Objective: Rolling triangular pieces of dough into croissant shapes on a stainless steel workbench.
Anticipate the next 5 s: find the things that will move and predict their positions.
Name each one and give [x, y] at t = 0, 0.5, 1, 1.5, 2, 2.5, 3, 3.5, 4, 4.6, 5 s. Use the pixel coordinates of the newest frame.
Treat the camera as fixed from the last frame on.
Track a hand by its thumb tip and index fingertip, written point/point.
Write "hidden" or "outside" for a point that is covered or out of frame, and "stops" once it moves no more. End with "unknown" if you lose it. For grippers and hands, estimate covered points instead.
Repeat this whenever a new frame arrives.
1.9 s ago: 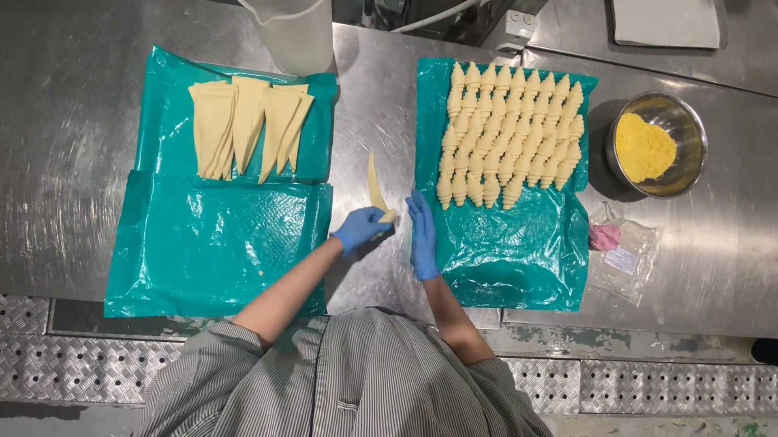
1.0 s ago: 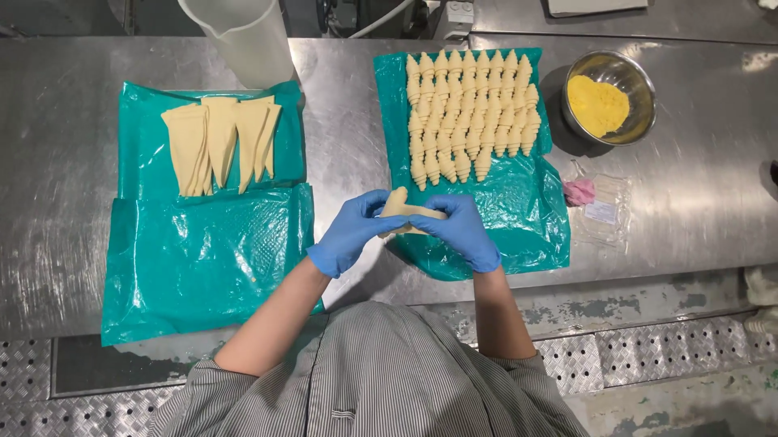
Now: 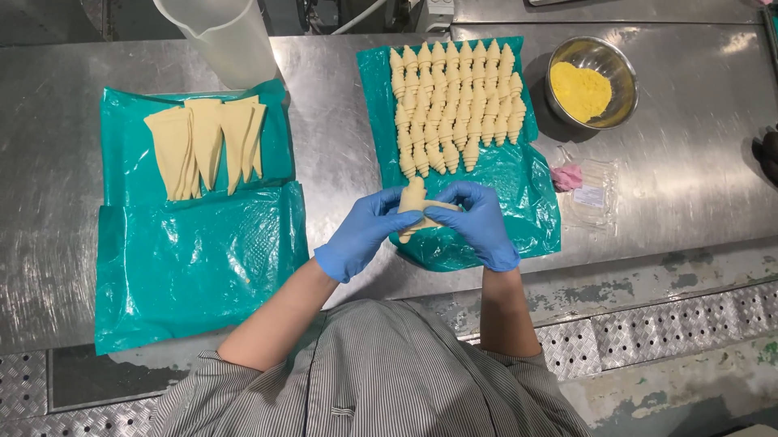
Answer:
croissant dough piece: [415, 210] [408, 212] [399, 215] [418, 206] [421, 202] [425, 191] [419, 181] [435, 144] [418, 82] [470, 66] [417, 73]
left hand: [411, 214]/[417, 194] [405, 214]/[408, 188] [404, 216]/[408, 193] [405, 216]/[407, 191] [404, 215]/[404, 190] [406, 212]/[403, 187] [397, 206]/[394, 184] [395, 197]/[401, 184] [374, 191]/[391, 213] [363, 241]/[356, 250] [363, 239]/[356, 247]
right hand: [430, 212]/[436, 208] [432, 211]/[437, 194] [426, 211]/[432, 192] [427, 209]/[433, 193] [428, 206]/[434, 191] [424, 204]/[429, 190] [420, 206]/[421, 195] [423, 200]/[424, 190] [412, 191]/[400, 183] [486, 150]/[492, 150] [458, 165]/[467, 158]

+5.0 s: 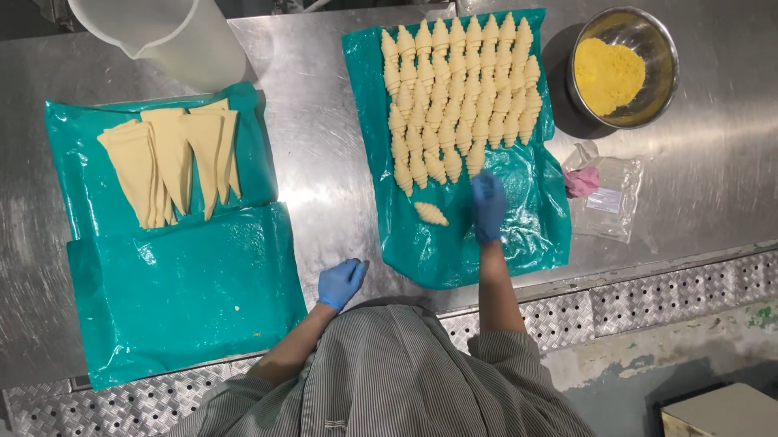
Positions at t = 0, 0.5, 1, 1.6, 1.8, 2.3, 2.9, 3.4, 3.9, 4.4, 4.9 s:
croissant dough piece: [430, 214] [430, 214] [430, 214] [430, 214] [428, 255] [504, 167] [493, 174] [482, 165] stops
croissant dough piece: hidden hidden hidden hidden hidden hidden [190, 160] [190, 160] [180, 157] [224, 184] [325, 255]
left hand: [366, 264]/[360, 271] [369, 270]/[361, 274] [369, 269]/[362, 273] [368, 269]/[361, 273] [368, 271]/[361, 275] [369, 272]/[363, 276] [373, 281]/[366, 288] [217, 146]/[213, 130] [213, 144]/[213, 135] [230, 168]/[225, 171] [306, 287]/[318, 265]
right hand: [468, 179]/[479, 170] [465, 169]/[485, 158] [470, 168]/[476, 151] [460, 184]/[473, 162] [408, 257]/[411, 236] [489, 169]/[503, 154] [500, 174]/[510, 160] [374, 245]/[368, 234] [375, 249]/[367, 236] [356, 258]/[348, 248] [317, 269]/[307, 254]

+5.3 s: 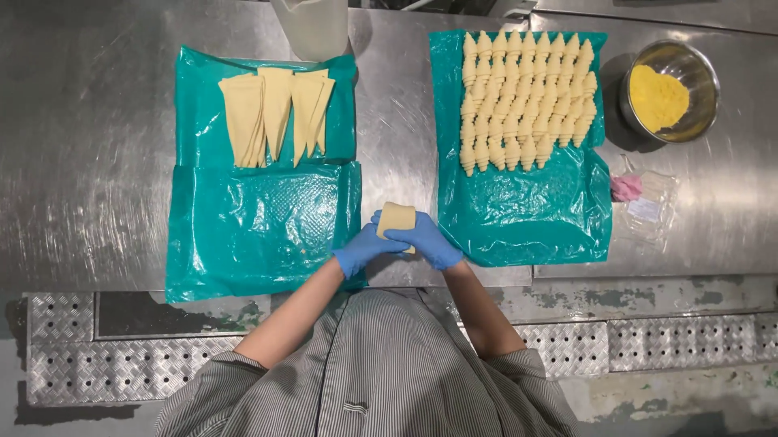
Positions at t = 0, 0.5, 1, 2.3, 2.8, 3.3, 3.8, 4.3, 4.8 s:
croissant dough piece: [396, 222] [393, 229] [391, 215] [391, 211] [396, 209] [394, 193] [395, 199] [394, 192] [395, 184]
left hand: [404, 244]/[406, 230] [403, 247]/[403, 244] [403, 264]/[402, 266] [405, 263]/[401, 265] [396, 262]/[381, 271] [396, 246]/[393, 242] [385, 245]/[383, 238] [387, 250]/[391, 234] [397, 236]/[395, 210]
right hand: [388, 233]/[380, 214] [383, 223]/[377, 219] [376, 152]/[374, 162] [385, 129]/[381, 126] [408, 182]/[406, 173] [400, 246]/[399, 237] [406, 243]/[407, 236] [400, 254]/[397, 233] [399, 227]/[398, 203]

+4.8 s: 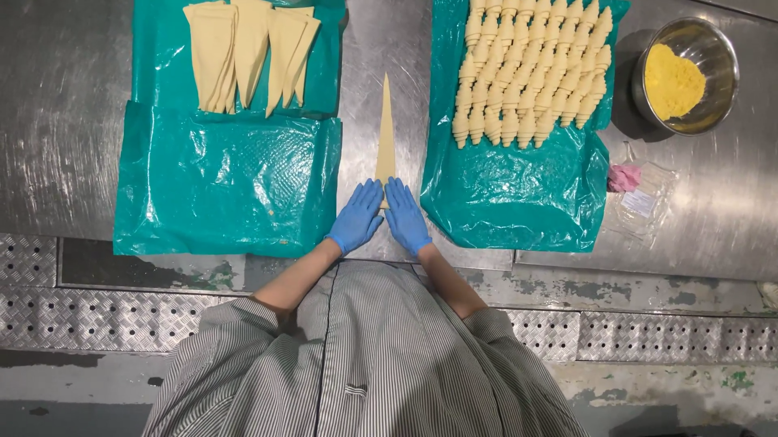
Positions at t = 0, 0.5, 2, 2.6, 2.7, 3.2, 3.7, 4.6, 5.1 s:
croissant dough piece: [385, 164] [386, 167] [423, 190] [428, 192] [430, 195] [437, 194] [443, 198] [431, 192] [434, 187]
left hand: [382, 221]/[383, 192] [385, 228]/[391, 200] [415, 193]/[421, 175] [421, 198]/[432, 173] [422, 197]/[432, 172] [438, 204]/[445, 177] stops
right hand: [385, 211]/[387, 185] [393, 213]/[393, 191] [442, 193]/[448, 193] [448, 202]/[457, 201] [451, 204]/[459, 204] [452, 198]/[458, 199] [457, 209]/[459, 191] [463, 204]/[470, 193] [454, 200]/[460, 192]

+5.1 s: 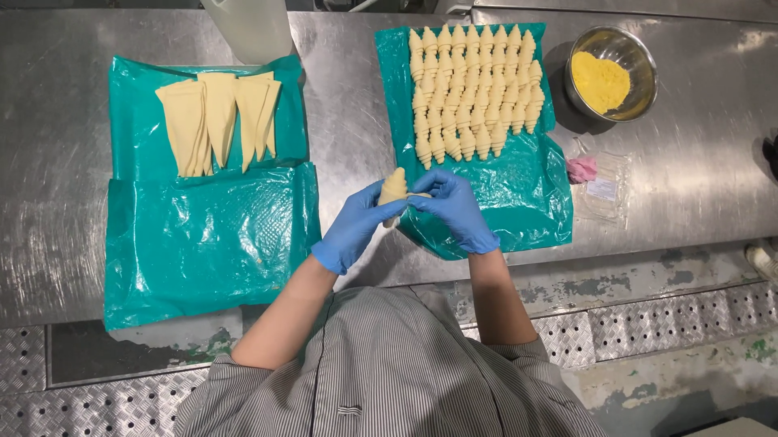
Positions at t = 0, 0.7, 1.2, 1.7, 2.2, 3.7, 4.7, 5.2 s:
croissant dough piece: [394, 194] [394, 198] [402, 196] [429, 187] [465, 185] [510, 130] stops
left hand: [399, 203]/[402, 184] [402, 207]/[402, 189] [399, 200]/[401, 182] [422, 190]/[428, 175] [444, 176]/[465, 177] [217, 135]/[210, 124] [171, 97]/[155, 94] [180, 104]/[165, 102]
right hand: [412, 200]/[416, 192] [412, 203]/[413, 194] [425, 204]/[422, 194] [449, 196]/[446, 187] [471, 189]/[457, 167] [359, 225]/[352, 205] [354, 229]/[349, 213] [355, 228]/[350, 214]

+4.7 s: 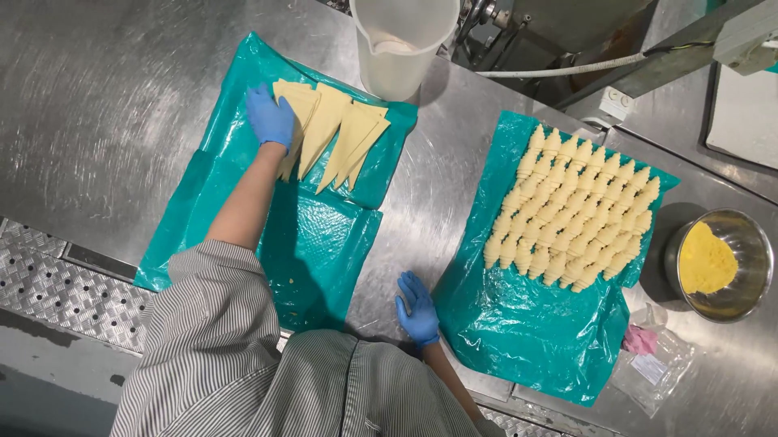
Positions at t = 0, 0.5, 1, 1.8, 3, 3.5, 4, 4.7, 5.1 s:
croissant dough piece: [287, 112] [288, 113] [291, 129] [443, 297] [472, 302] [476, 306] [483, 292] [423, 317] [417, 319]
flat dough triangle: hidden hidden [291, 137] [454, 336] [478, 361] [475, 377] [405, 302] [300, 174] [300, 174]
left hand: [290, 96]/[277, 86] [293, 101]/[281, 93] [298, 130]/[294, 120] [428, 292]/[437, 275] [455, 319]/[462, 286] [448, 304]/[459, 272] [396, 248]/[396, 238] [407, 275]/[436, 306] [417, 337]/[424, 326]
right hand: [396, 296]/[398, 278] [397, 296]/[399, 280] [399, 296]/[400, 280] [423, 318]/[448, 306] [462, 318]/[471, 319] [461, 327]/[483, 313] [526, 306]/[520, 293] [448, 325]/[433, 309] [438, 316]/[417, 307]

